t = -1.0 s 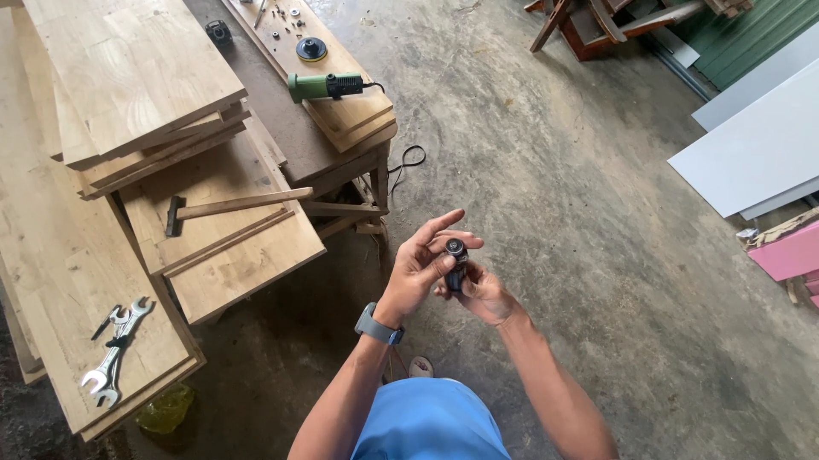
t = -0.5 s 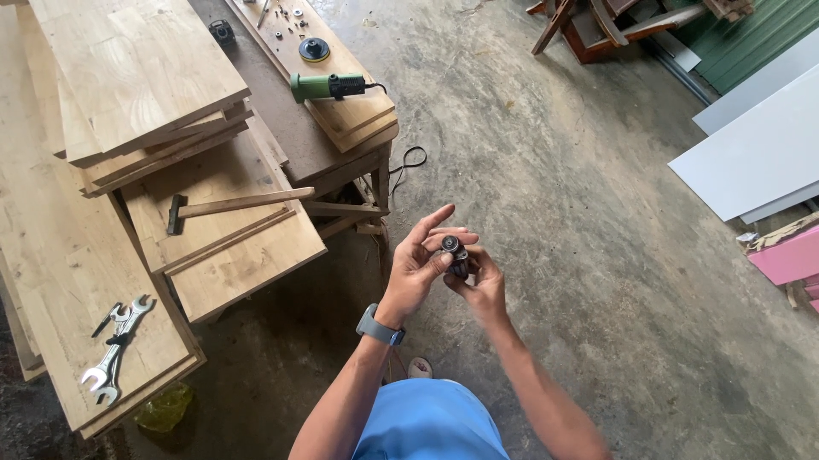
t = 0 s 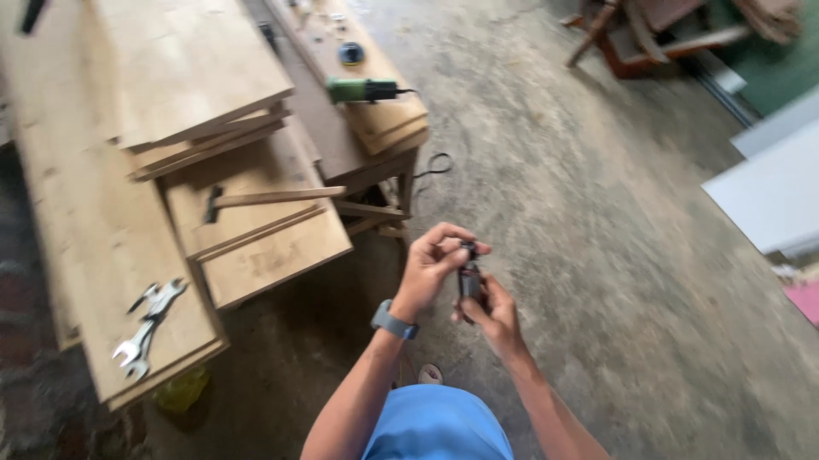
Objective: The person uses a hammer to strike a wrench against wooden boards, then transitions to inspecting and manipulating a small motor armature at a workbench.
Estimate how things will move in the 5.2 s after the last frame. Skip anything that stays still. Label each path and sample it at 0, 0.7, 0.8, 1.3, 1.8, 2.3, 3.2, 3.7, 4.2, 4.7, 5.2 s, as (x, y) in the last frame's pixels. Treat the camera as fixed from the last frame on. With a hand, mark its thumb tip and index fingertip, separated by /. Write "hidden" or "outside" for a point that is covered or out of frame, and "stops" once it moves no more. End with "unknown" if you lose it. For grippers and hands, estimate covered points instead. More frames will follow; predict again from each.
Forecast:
small metal motor armature: (470, 284) (447, 289) (454, 286) (489, 266) (480, 124) (485, 12) outside outside outside outside outside
left hand: (469, 252)/(474, 235) (430, 252)/(426, 254) (429, 250)/(433, 250) (476, 224)/(469, 226) (464, 86)/(465, 86) outside outside outside outside outside outside
right hand: (463, 298)/(462, 283) (448, 302)/(446, 290) (454, 300)/(454, 286) (496, 277)/(478, 276) (482, 147)/(479, 148) (474, 40)/(479, 31) (471, 16)/outside outside outside outside outside

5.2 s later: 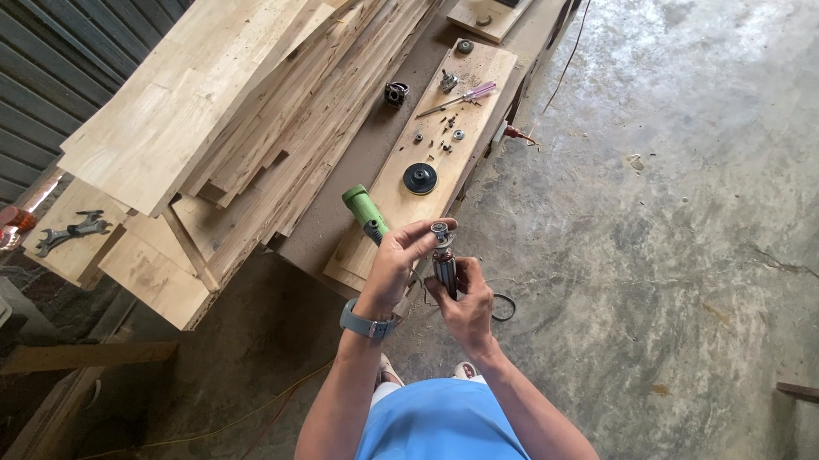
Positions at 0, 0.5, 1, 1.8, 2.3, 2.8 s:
left hand: (437, 233)/(449, 217) (453, 248)/(443, 225) (454, 255)/(446, 232) (451, 257)/(442, 231) (450, 257)/(447, 224) (423, 229)/(439, 220)
right hand: (428, 282)/(447, 268) (431, 281)/(448, 267) (434, 281)/(446, 267) (432, 288)/(447, 271) (425, 287)/(432, 281) (429, 281)/(428, 278)

